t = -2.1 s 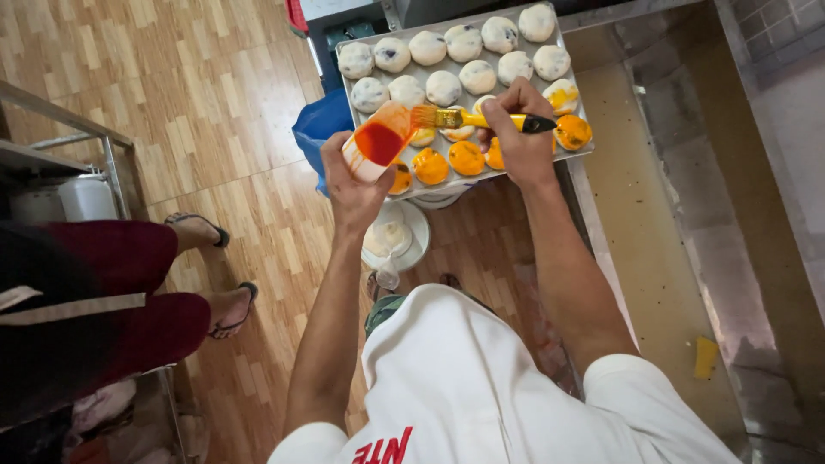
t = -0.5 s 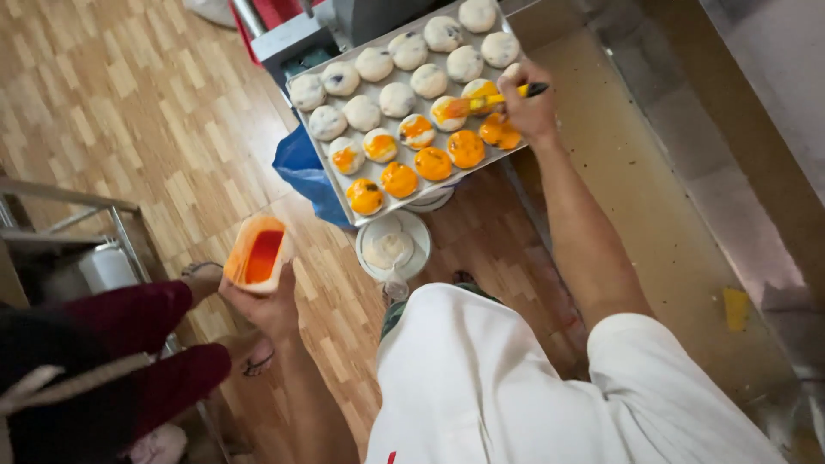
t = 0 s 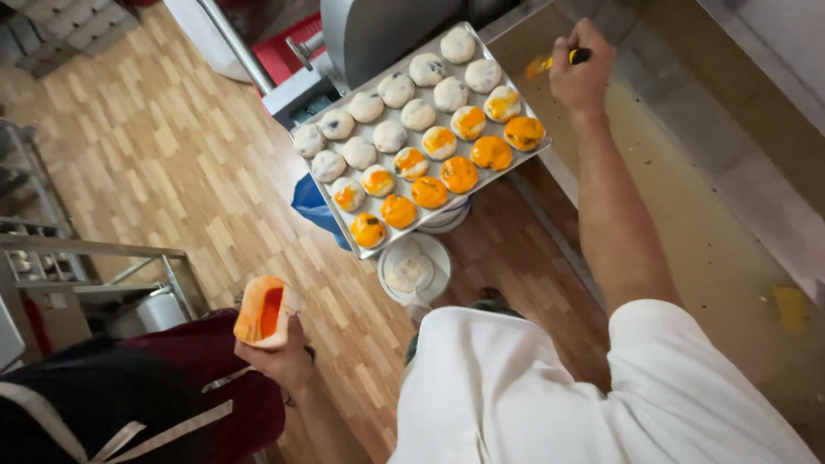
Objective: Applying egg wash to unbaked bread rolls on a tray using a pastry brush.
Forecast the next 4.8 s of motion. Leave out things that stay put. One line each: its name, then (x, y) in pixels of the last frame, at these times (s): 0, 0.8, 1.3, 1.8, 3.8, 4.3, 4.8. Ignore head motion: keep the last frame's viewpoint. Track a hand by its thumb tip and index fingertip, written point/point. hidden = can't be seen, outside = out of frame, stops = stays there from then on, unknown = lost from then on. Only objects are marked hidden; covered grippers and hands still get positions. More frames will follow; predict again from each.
white plastic cup of orange egg wash: (266, 313) (254, 336) (243, 348) (240, 347) (240, 350) (241, 348) (244, 330)
yellow pastry brush with black tip: (557, 61) (505, 87) (478, 100) (289, 199) hidden hidden (311, 236)
left hand: (291, 312)/(243, 326) (279, 336)/(239, 353) (269, 345)/(228, 364) (264, 345)/(221, 365) (268, 346)/(223, 362) (271, 344)/(219, 362) (270, 328)/(222, 345)
right hand: (559, 41)/(567, 60) (414, 146)/(422, 142) (455, 104)/(466, 101) (293, 198)/(292, 200) (477, 119)/(476, 126) (483, 85)/(476, 94) (302, 228)/(310, 236)

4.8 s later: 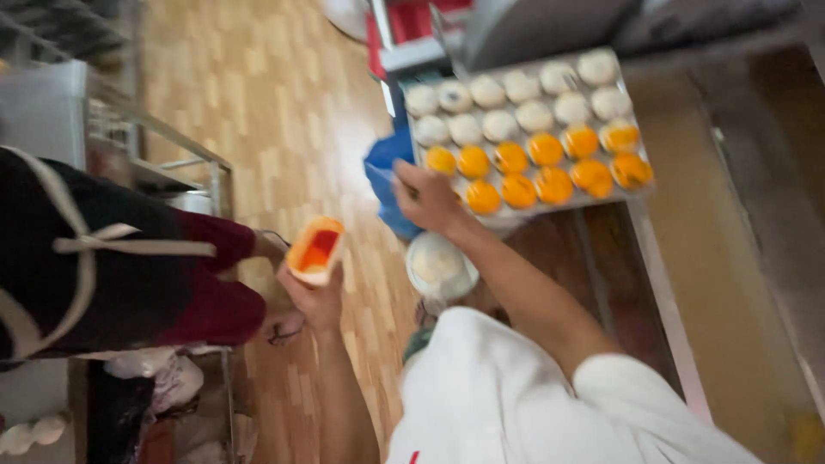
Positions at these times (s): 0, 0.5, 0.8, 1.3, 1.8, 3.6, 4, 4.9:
white plastic cup of orange egg wash: (316, 250) (303, 264) (310, 247) (302, 246) (337, 244) (329, 241) stops
yellow pastry brush with black tip: (410, 189) (415, 176) (418, 169) (557, 158) (703, 147) hidden hidden (589, 113)
left hand: (339, 259)/(293, 256) (325, 273)/(281, 271) (331, 257)/(287, 255) (323, 257)/(280, 252) (357, 253)/(319, 253) (351, 249)/(310, 250) (349, 249)/(309, 250) (347, 249)/(305, 242)
right hand: (405, 179)/(410, 189) (560, 145)/(563, 132) (410, 161)/(416, 162) (630, 133)/(628, 135) (695, 136)/(693, 147) (429, 168)/(420, 158) (607, 97)/(632, 73) (573, 109)/(579, 116)

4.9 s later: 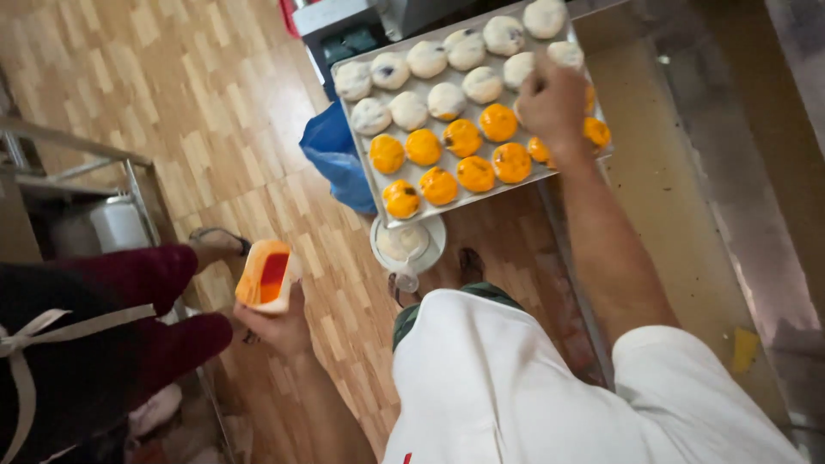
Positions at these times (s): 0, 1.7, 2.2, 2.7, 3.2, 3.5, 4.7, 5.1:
white plastic cup of orange egg wash: (268, 277) (272, 250) (298, 233) (351, 194) (366, 176) (363, 157) (370, 139) (372, 121)
yellow pastry brush with black tip: (538, 85) (419, 210) (529, 149) (389, 196) (459, 154) (436, 153) (459, 120) (471, 108)
left hand: (298, 277)/(246, 281) (304, 255)/(244, 257) (327, 248)/(273, 241) (369, 210)/(322, 186) (388, 200)/(340, 167) (379, 186)/(333, 149) (388, 166)/(341, 132) (388, 149)/(342, 112)
right hand: (520, 81)/(527, 90) (415, 199)/(420, 206) (533, 132)/(526, 140) (369, 184)/(393, 197) (454, 129)/(467, 147) (425, 159)/(436, 153) (474, 83)/(486, 112) (477, 95)/(492, 102)

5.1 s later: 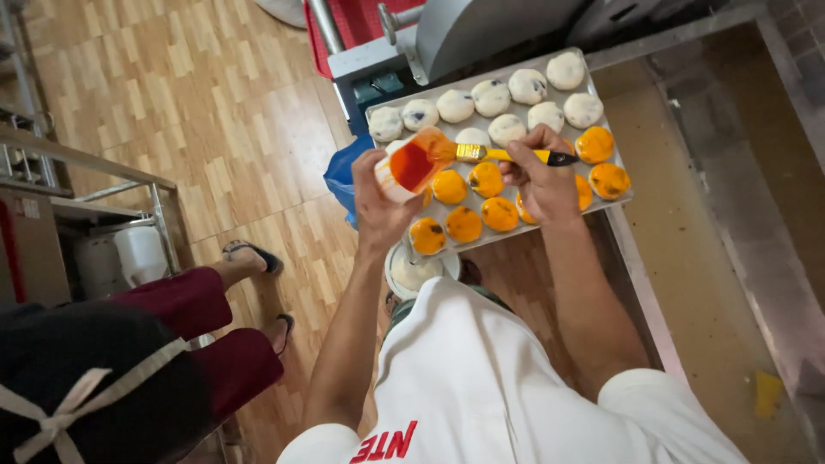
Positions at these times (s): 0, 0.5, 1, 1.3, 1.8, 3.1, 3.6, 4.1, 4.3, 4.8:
white plastic cup of orange egg wash: (414, 164) (368, 169) (313, 217) (311, 232) (317, 226) (315, 234) (271, 281) (275, 261) (273, 270) (274, 260)
yellow pastry brush with black tip: (504, 153) (476, 153) (430, 153) (496, 136) (557, 127) (426, 173) (608, 121) (509, 147) (613, 117) (416, 134)
left hand: (427, 189)/(387, 154) (391, 191)/(344, 161) (342, 232)/(285, 215) (334, 247)/(283, 236) (341, 240)/(288, 230) (348, 241)/(295, 236) (303, 280)/(243, 287) (302, 267)/(248, 268) stops
right hand: (511, 142)/(525, 149) (478, 141)/(489, 146) (430, 146)/(437, 146) (497, 124)/(513, 134) (564, 114)/(579, 122) (427, 172)/(428, 173) (591, 120)/(601, 126) (493, 157)/(496, 144) (611, 114)/(618, 118) (411, 136)/(405, 113)

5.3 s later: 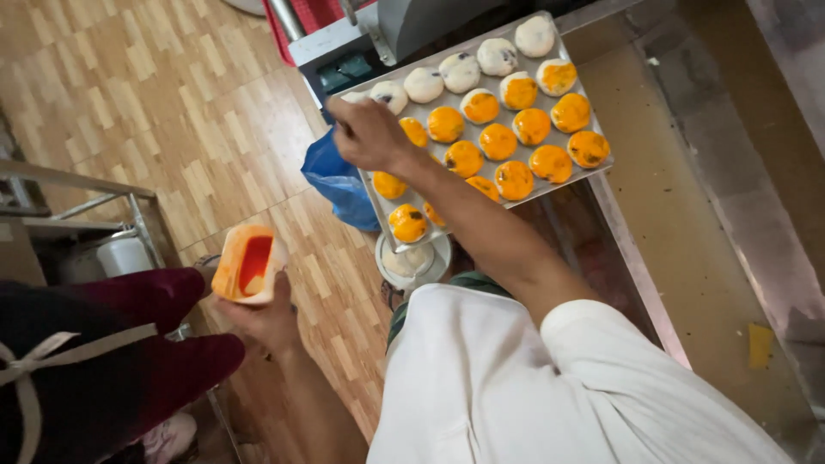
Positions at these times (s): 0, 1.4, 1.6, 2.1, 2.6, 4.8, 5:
white plastic cup of orange egg wash: (250, 264) (265, 254) (258, 259) (267, 250) (270, 262) (253, 238) (243, 264)
yellow pastry brush with black tip: (346, 126) hidden hidden hidden (589, 20) hidden (580, 66)
left hand: (281, 263)/(221, 277) (298, 259)/(241, 263) (291, 262)/(235, 267) (292, 258)/(245, 266) (295, 266)/(247, 276) (284, 244)/(224, 248) (272, 267)/(225, 280)
right hand: (345, 128)/(345, 126) (339, 187)/(338, 182) (368, 165)/(368, 163) (449, 113)/(448, 89) (571, 38)/(570, 24) (376, 169)/(375, 153) (565, 63)/(570, 67)

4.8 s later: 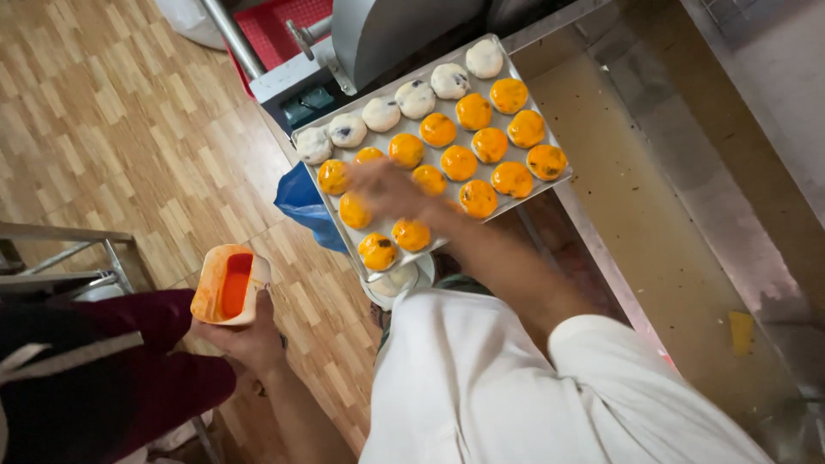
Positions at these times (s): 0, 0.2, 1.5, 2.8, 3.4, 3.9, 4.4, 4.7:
white plastic cup of orange egg wash: (231, 285) (223, 312) (228, 310) (290, 227) (336, 186) (352, 172) (341, 196) (330, 191)
yellow pastry brush with black tip: hidden (533, 88) (482, 102) (473, 118) (410, 145) (419, 138) (425, 149) (432, 128)
left hand: (264, 287)/(202, 299) (253, 311)/(205, 330) (262, 304)/(200, 320) (318, 242)/(266, 228) (359, 205)/(306, 180) (364, 198)/(313, 171) (365, 221)/(312, 194) (356, 209)/(308, 186)
right hand: (350, 203)/(346, 187) (519, 86)/(525, 90) (466, 110)/(468, 94) (470, 112)/(485, 117) (404, 145)/(414, 136) (436, 140)/(437, 134) (425, 127)/(439, 137) (440, 116)/(457, 122)

